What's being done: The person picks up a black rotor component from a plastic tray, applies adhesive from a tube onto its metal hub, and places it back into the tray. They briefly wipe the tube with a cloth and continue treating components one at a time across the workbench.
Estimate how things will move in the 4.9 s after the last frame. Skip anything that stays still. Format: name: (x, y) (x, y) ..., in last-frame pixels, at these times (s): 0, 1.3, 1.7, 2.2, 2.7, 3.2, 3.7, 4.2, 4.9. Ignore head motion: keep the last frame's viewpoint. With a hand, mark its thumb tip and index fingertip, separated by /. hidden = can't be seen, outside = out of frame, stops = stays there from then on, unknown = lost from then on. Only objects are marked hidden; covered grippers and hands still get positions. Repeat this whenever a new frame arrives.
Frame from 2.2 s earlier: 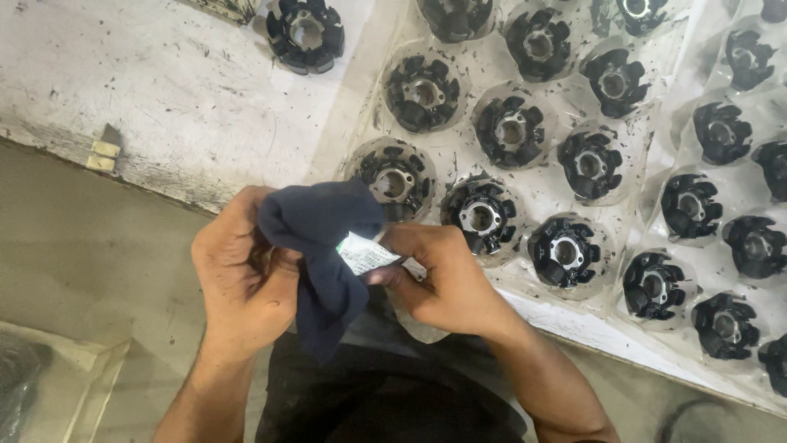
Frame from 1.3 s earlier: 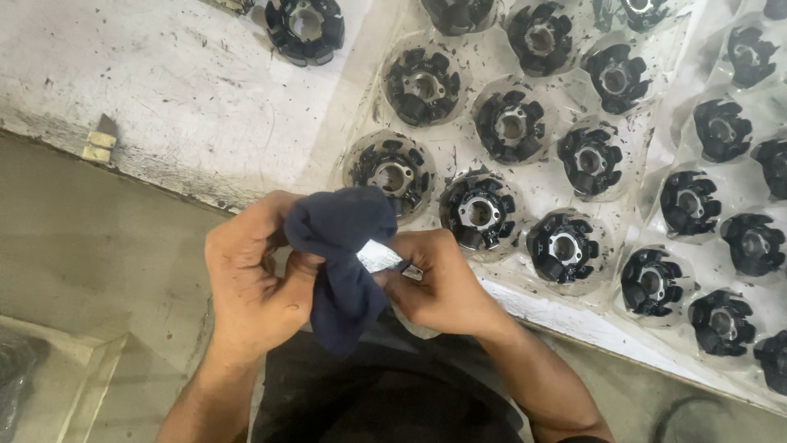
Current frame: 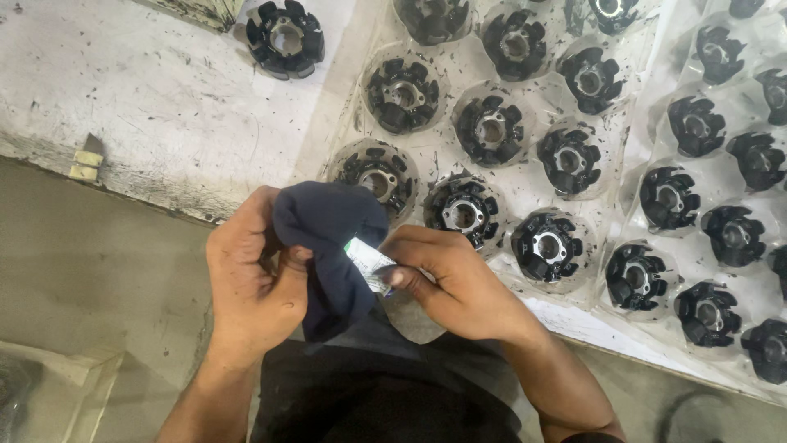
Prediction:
dark blue cloth: (330, 246) (337, 272) (332, 268) (356, 280) (382, 281) (378, 293) (377, 303) (379, 294) (293, 251)
white and blue adhesive tube: (369, 265) (379, 286) (383, 294) (397, 286) (418, 323) (415, 334) (416, 313) (427, 299) (453, 254)
left hand: (305, 235)/(313, 216) (306, 255)/(311, 237) (309, 248)/(309, 221) (328, 258)/(327, 231) (369, 255)/(385, 222) (365, 277)/(371, 242) (347, 287)/(345, 266) (355, 274)/(349, 254) (268, 259)/(257, 225)
right hand: (396, 272)/(387, 265) (417, 309)/(395, 292) (409, 331)/(407, 296) (404, 312)/(412, 293) (432, 360)/(402, 369) (414, 402)/(407, 367) (418, 343)/(417, 290) (418, 303)/(441, 278) (468, 265)/(456, 237)

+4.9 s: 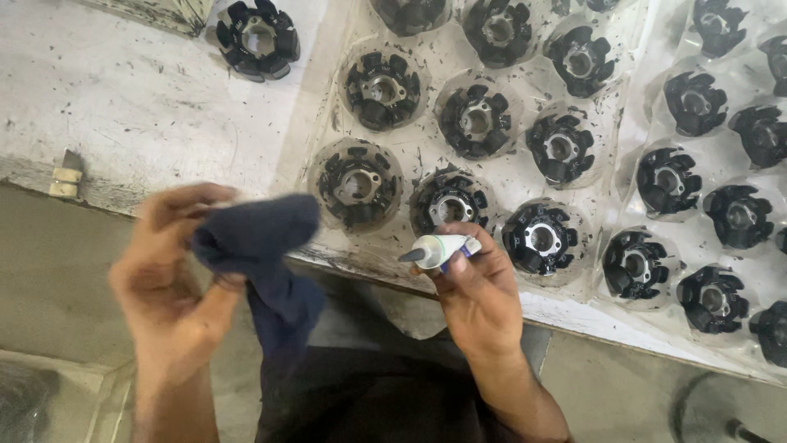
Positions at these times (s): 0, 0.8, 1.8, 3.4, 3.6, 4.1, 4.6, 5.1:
dark blue cloth: (268, 258) (136, 112) (186, 138) (230, 138) (237, 136) (258, 138) stops
white and blue adhesive tube: (441, 250) (509, 270) (490, 271) (493, 274) (495, 276) (501, 274) (549, 280) (576, 295)
left hand: (249, 267)/(234, 233) (308, 125)/(304, 62) (103, 115)/(78, 132) (218, 127)/(197, 69) (207, 121)/(214, 80) (286, 118)/(203, 45) unknown
right hand: (457, 261)/(445, 233) (532, 281)/(511, 250) (508, 280)/(496, 250) (512, 283)/(497, 254) (515, 283)/(498, 256) (521, 283)/(504, 254) (574, 298)/(555, 264) (594, 326)/(581, 284)

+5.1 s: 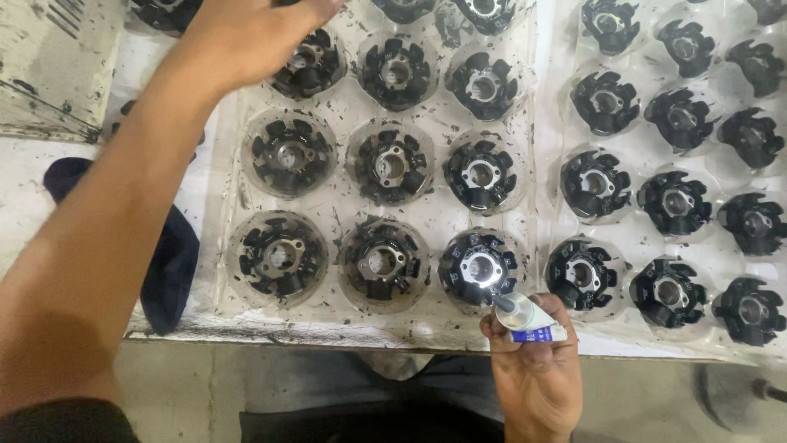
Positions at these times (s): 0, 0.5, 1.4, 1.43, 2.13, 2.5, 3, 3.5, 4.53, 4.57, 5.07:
white and blue adhesive tube: (526, 317) (498, 346) (471, 389) (472, 389) (473, 385) (475, 383) (492, 378) (469, 371) (545, 353) (550, 352) (536, 348)
black rotor with metal hub: hidden (340, 283) (361, 368) (362, 367) (366, 336) (364, 335) (361, 313) (371, 315) (311, 139) (304, 105) hidden
right hand: (546, 349)/(532, 303) (501, 375)/(522, 341) (480, 396)/(502, 397) (482, 397)/(502, 397) (467, 396)/(504, 392) (467, 395)/(505, 390) (485, 394)/(528, 381) (465, 383)/(504, 376) (555, 372)/(569, 350) (560, 369)/(571, 347) (549, 362)/(554, 345)

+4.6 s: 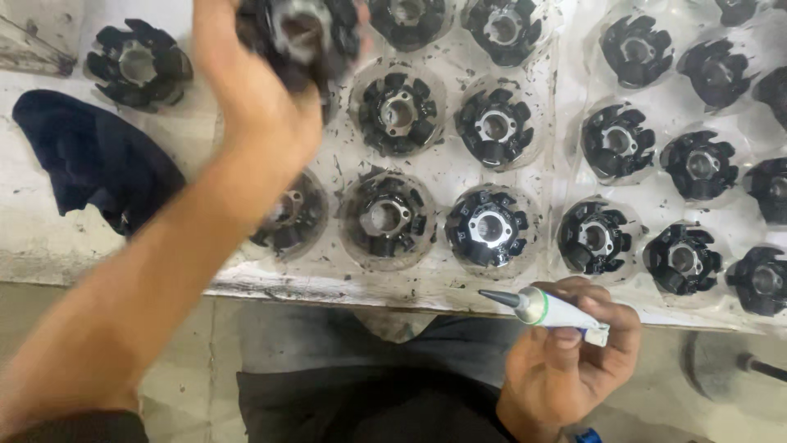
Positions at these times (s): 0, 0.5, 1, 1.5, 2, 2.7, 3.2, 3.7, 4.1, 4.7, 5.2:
white and blue adhesive tube: (556, 313) (540, 309) (555, 311) (574, 312) (502, 327) (481, 333) (475, 327) (480, 327) (483, 329) (497, 321) (492, 323)
black rotor with metal hub: (408, 16) (408, 16) (408, 16) (402, 42) (351, 274) (384, 271) (386, 266) (389, 264) (388, 263) (393, 258) (395, 260)
right hand: (567, 329)/(578, 309) (552, 324)/(559, 307) (572, 326)/(568, 304) (584, 336)/(584, 290) (497, 339)/(527, 323) (476, 350)/(510, 335) (466, 330)/(504, 329) (471, 328)/(506, 329) (473, 334)/(514, 331) (494, 333)/(537, 327) (486, 335)/(525, 329)

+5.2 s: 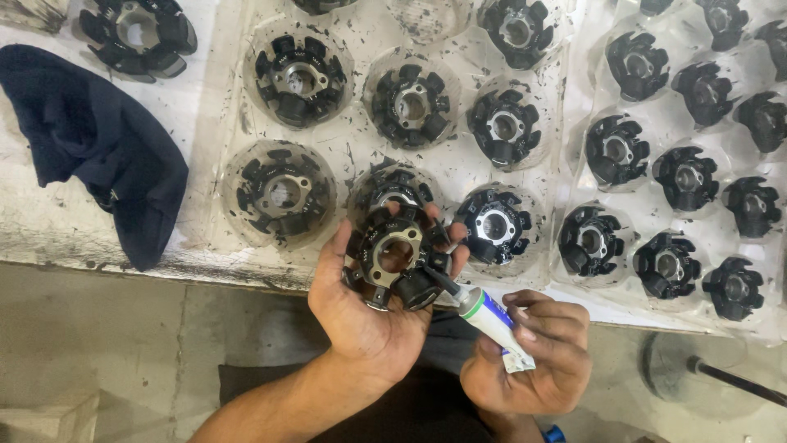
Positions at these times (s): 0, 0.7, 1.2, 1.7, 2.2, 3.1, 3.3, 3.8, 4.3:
white and blue adhesive tube: (492, 321) (566, 322) (565, 304) (565, 293) (528, 320) (479, 349) (480, 347) (486, 348) (504, 342)
black rotor with metal hub: (396, 256) (377, 130) (404, 64) outside stops
black rotor with metal hub: hidden hidden hidden outside (353, 208) (408, 282) (408, 277) (410, 266) (399, 263)
left hand: (340, 224)/(398, 208) (321, 76)/(379, 83) unknown
right hand: (486, 333)/(524, 328) (571, 337)/(587, 319) (578, 322)/(581, 298) (572, 313)/(592, 291) (525, 343)/(558, 330) (465, 356)/(503, 377) (475, 356)/(506, 373) (478, 359)/(512, 376) (494, 346)/(541, 367)

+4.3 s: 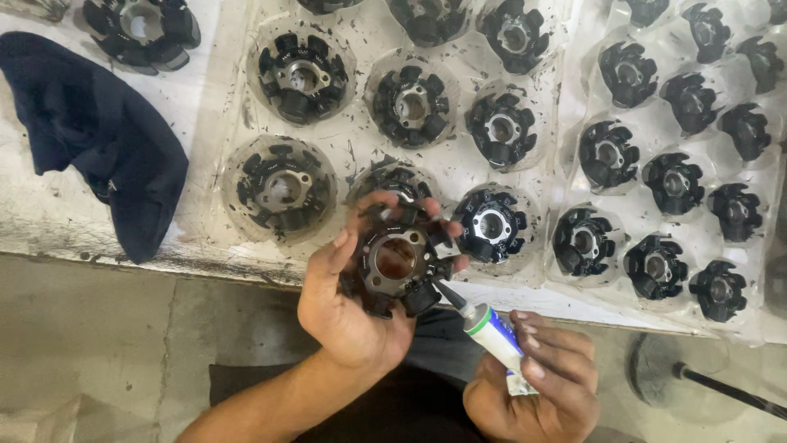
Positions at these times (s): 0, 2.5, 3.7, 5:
white and blue adhesive tube: (497, 340) (537, 334) (517, 296) (506, 340)
black rotor with metal hub: (513, 39) hidden (427, 256) (397, 264)
right hand: (487, 344)/(533, 363) (542, 344)/(578, 350) (529, 319)/(544, 286) (499, 346)/(540, 361)

